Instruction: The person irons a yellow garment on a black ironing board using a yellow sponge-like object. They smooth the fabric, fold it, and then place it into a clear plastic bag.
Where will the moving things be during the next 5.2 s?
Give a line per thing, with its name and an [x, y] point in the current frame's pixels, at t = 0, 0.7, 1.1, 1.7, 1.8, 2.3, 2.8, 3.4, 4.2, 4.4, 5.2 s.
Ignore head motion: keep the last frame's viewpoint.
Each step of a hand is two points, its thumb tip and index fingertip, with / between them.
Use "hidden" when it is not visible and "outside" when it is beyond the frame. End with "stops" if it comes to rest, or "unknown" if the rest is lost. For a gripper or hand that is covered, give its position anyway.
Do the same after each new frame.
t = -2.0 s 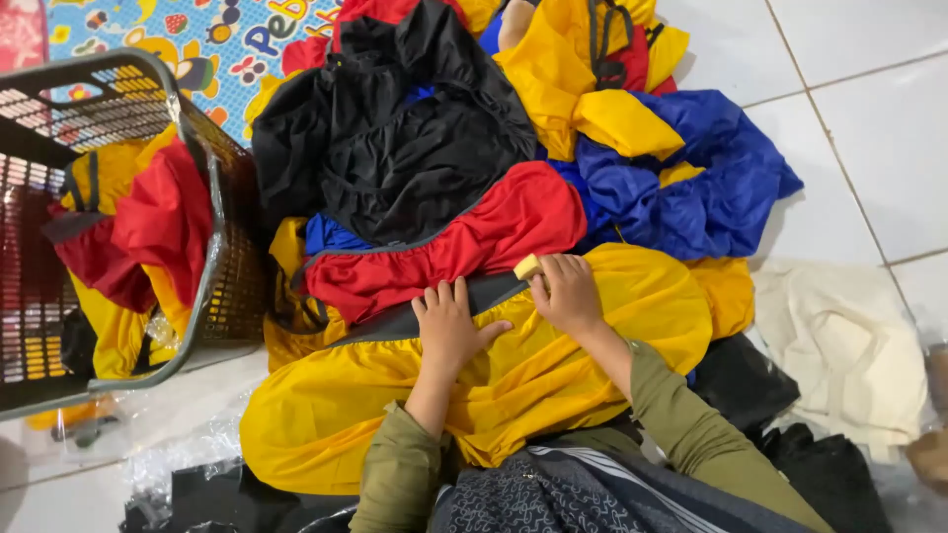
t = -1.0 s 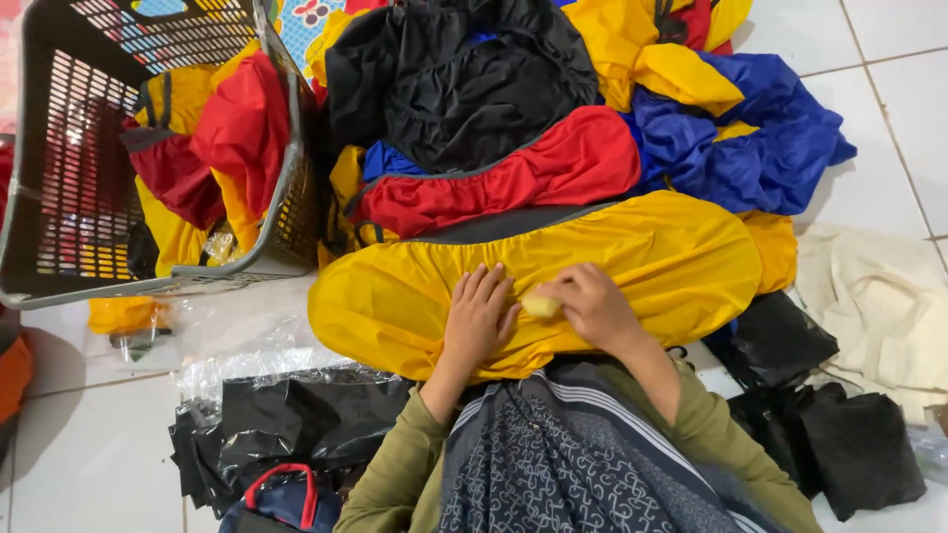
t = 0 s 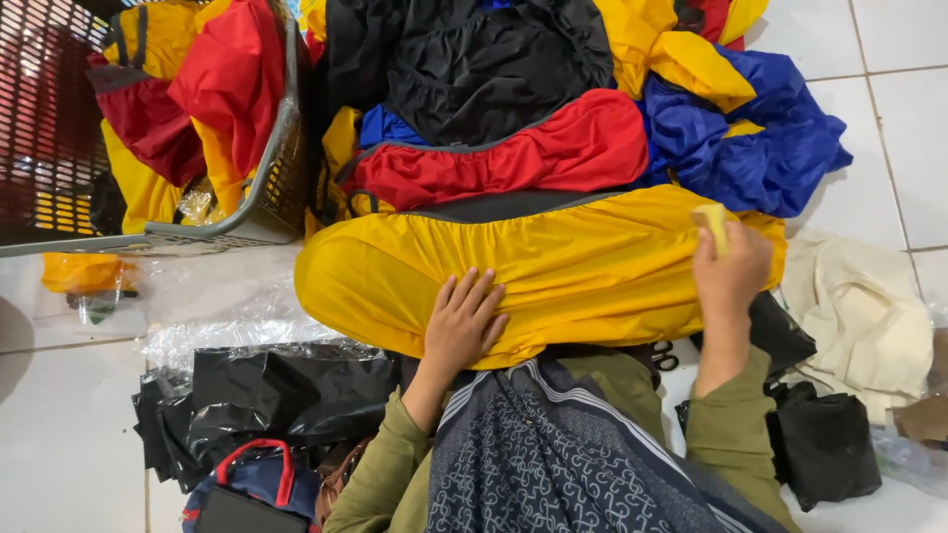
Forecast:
yellow fabric seat cover: [533, 277] [530, 273] [534, 272] [535, 275] [530, 274] [527, 271] [531, 264] [531, 265] [545, 265] [550, 261] [560, 254]
small yellow sponge: [713, 224] [629, 220] [634, 206] [634, 206] [621, 190] [615, 194] [425, 212] [422, 179] [399, 341] [451, 327] [636, 277]
left hand: [509, 315]/[504, 287] [510, 309]/[503, 283] [508, 308]/[503, 283] [439, 296]/[433, 277] [382, 276]/[366, 257] [409, 252]/[405, 252] [411, 257]/[407, 247] [389, 254]/[392, 244] [362, 217]/[346, 218] [364, 214]/[353, 214] [483, 251]/[482, 247]
right hand: [704, 234]/[720, 229] [620, 229]/[640, 222] [646, 215]/[643, 197] [647, 215]/[647, 205] [630, 206]/[638, 192] [628, 211]/[628, 195] [438, 220]/[431, 207] [429, 198]/[426, 178] [400, 322]/[415, 339] [493, 320]/[488, 334] [633, 296]/[644, 295]

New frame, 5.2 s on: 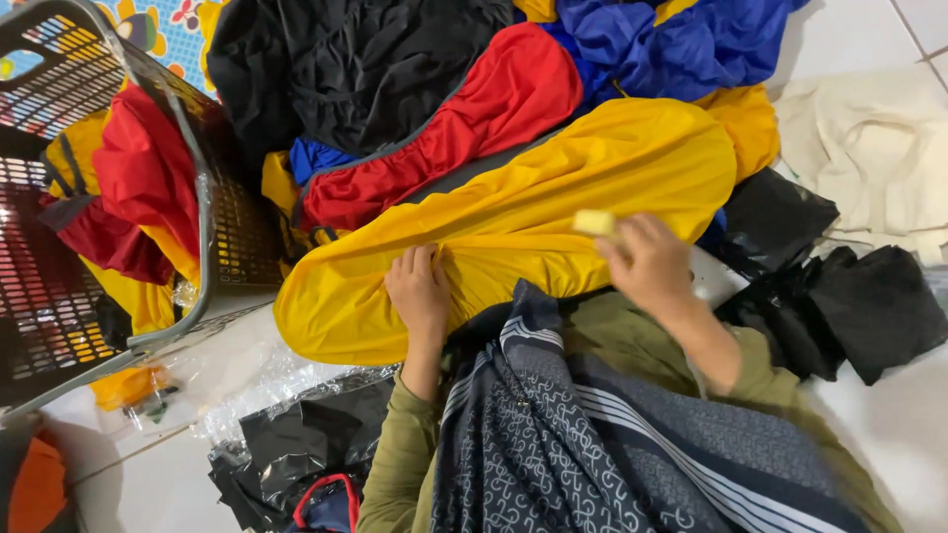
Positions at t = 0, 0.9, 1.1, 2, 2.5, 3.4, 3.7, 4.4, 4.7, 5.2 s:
yellow fabric seat cover: [511, 230] [523, 228] [522, 227] [514, 234] [495, 244] stops
small yellow sponge: [595, 224] [522, 322] [583, 306] [565, 258] [597, 213] [669, 132] [561, 193] [538, 228] [615, 147] [420, 282]
left hand: [436, 254]/[434, 251] [438, 254]/[434, 248] [441, 255]/[437, 250] [461, 262]/[446, 266] [461, 266]/[447, 284] [470, 282]/[459, 295] [470, 284]/[460, 299] [334, 339]/[289, 342] [390, 348]/[306, 343] [409, 352]/[314, 326]
right hand: [598, 245]/[610, 240] [535, 317]/[524, 313] [582, 308]/[590, 311] [575, 261]/[592, 262] [609, 220]/[628, 226] [659, 147]/[679, 154] [562, 208]/[584, 210] [546, 249]/[565, 240] [615, 169]/[627, 159] [437, 286]/[443, 277]

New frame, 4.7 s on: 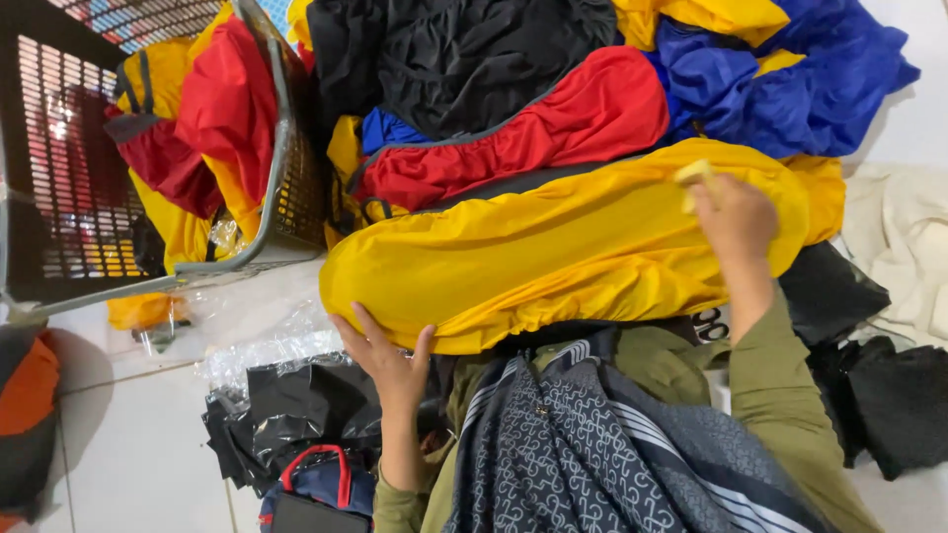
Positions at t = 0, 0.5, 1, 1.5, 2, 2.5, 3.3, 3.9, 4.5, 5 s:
yellow fabric seat cover: [560, 249] [568, 245] [559, 249] [563, 250] [554, 248] [550, 245] [537, 246] [593, 232] [624, 242] [623, 232]
small yellow sponge: [695, 179] [473, 268] [384, 308] [348, 288] [398, 287] [579, 198] [543, 241] [547, 240] [667, 224] [695, 223]
left hand: [432, 326]/[353, 302] [447, 335]/[365, 286] [443, 336]/[337, 327] [446, 339]/[360, 335] [444, 336]/[355, 331] [316, 332]/[360, 297] [307, 267]/[299, 284] [387, 219]/[382, 212] [479, 289]/[467, 263] [496, 283]/[504, 279]
right hand: [690, 201]/[705, 193] [488, 276]/[496, 268] [392, 317]/[407, 300] [353, 299]/[363, 285] [406, 289]/[425, 281] [571, 210]/[598, 224] [540, 256]/[559, 255] [547, 259]/[561, 259] [664, 242]/[681, 239] [714, 230]/[716, 233]

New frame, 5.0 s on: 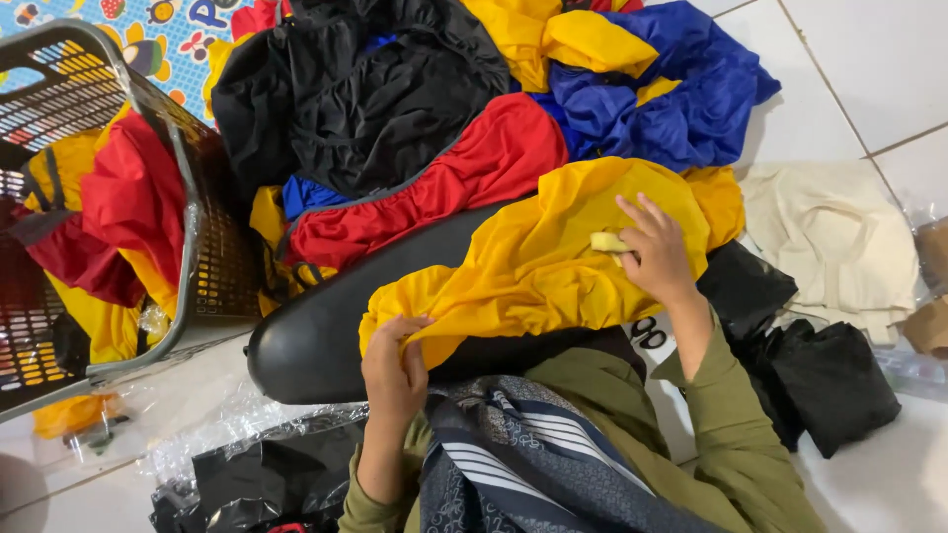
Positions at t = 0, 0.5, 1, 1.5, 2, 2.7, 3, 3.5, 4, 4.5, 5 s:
yellow fabric seat cover: [536, 264] [567, 268] [577, 303] [499, 258] [494, 269] [462, 291] [518, 310] [509, 221] [472, 284] [460, 284] [473, 289]
small yellow sponge: [607, 243] [708, 202] [766, 171] [696, 258] [711, 265] [663, 292] [832, 223] [843, 180] [769, 254] [621, 236] [604, 291]
left hand: [416, 334]/[422, 329] [478, 360]/[488, 351] [369, 338]/[349, 310] [410, 356]/[405, 347] [287, 371]/[280, 359] [287, 419]/[266, 412] [266, 445]/[238, 400] [229, 367]/[213, 356] [376, 434]/[301, 385] [590, 308]/[604, 285] [602, 323]/[607, 308]
right hand: [625, 248]/[628, 250] [719, 223]/[717, 203] [784, 197]/[790, 175] [670, 269]/[706, 231] [695, 266]/[713, 249] [662, 298]/[661, 282] [771, 220]/[786, 212] [784, 161]/[813, 179] [717, 259]/[748, 251] [610, 238]/[615, 221] [603, 289]/[607, 271]

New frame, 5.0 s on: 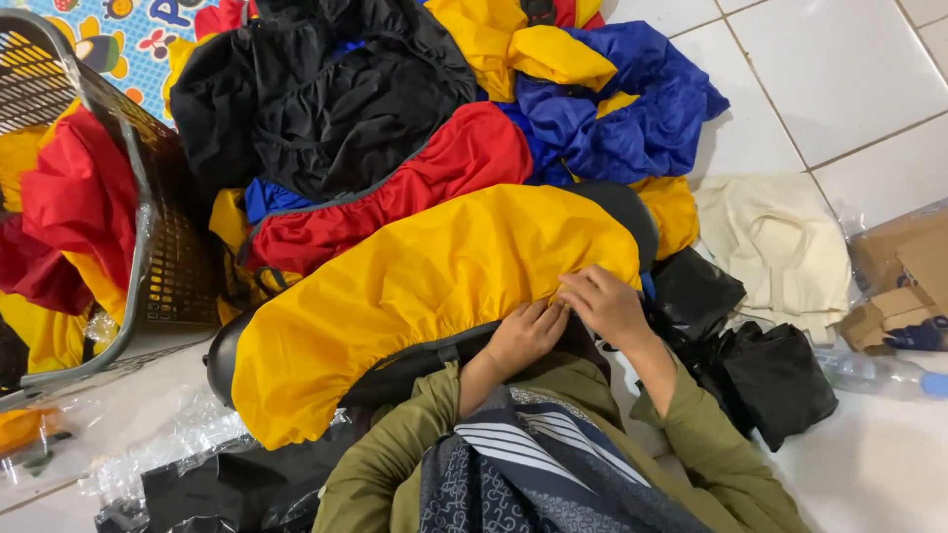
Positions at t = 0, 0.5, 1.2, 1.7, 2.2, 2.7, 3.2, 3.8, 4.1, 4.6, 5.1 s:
yellow fabric seat cover: [437, 289] [436, 286] [439, 280] [434, 280] [430, 281] [429, 270] [424, 269] [428, 271] [428, 279] stops
small yellow sponge: [564, 290] [553, 288] [625, 208] [581, 203] [531, 215] [470, 292] [436, 307] [421, 301] [420, 220] [395, 217] [355, 220]
left hand: [563, 321]/[568, 307] [547, 342]/[567, 305] [542, 346]/[566, 317] [523, 350]/[522, 310] [524, 351]/[523, 313] [470, 341]/[465, 321] [464, 334]/[463, 321] [468, 337]/[465, 323] [467, 339]/[465, 325] [451, 358]/[438, 337] [397, 382]/[386, 345]
right hand: [564, 288]/[568, 270] [565, 286]/[560, 269] [613, 224]/[626, 199] [579, 219]/[583, 199] [533, 230]/[534, 209] [481, 292]/[470, 271] [442, 308]/[436, 289] [426, 297]/[420, 282] [419, 241]/[426, 223] [386, 236]/[402, 222] [347, 239]/[363, 225]

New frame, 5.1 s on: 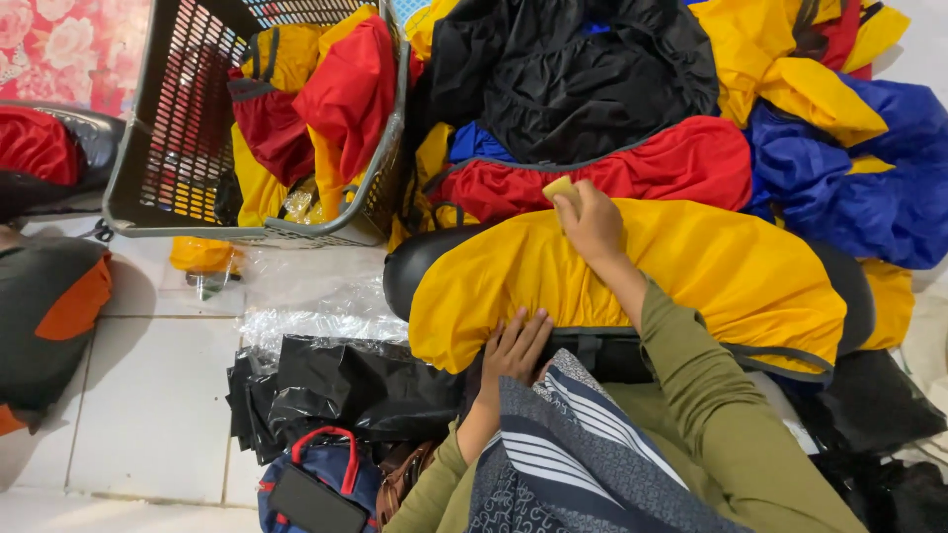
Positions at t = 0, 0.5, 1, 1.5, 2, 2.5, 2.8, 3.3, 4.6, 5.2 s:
yellow fabric seat cover: [625, 274] [623, 270] [636, 277] [640, 278] [598, 256] [716, 186] [622, 284] [611, 285] [605, 290] [591, 292]
small yellow sponge: [561, 191] [500, 198] [456, 219] [431, 309] [460, 283] outside hidden hidden [773, 324] [691, 323]
left hand: [551, 354]/[557, 317] [526, 337]/[549, 313] [527, 336]/[551, 316] [536, 340]/[537, 335] [499, 346]/[483, 321] [441, 334]/[440, 283] [441, 327]/[461, 289] [445, 323]/[424, 321] [684, 380]/[717, 353] [672, 378]/[697, 364]
right hand: [548, 206]/[566, 198] [488, 216]/[509, 210] [452, 237]/[469, 230] [429, 344]/[423, 319] [447, 319]/[436, 312] outside [907, 287]/[918, 305] [820, 326]/[852, 320] [783, 338]/[806, 308] [695, 325]/[698, 305]

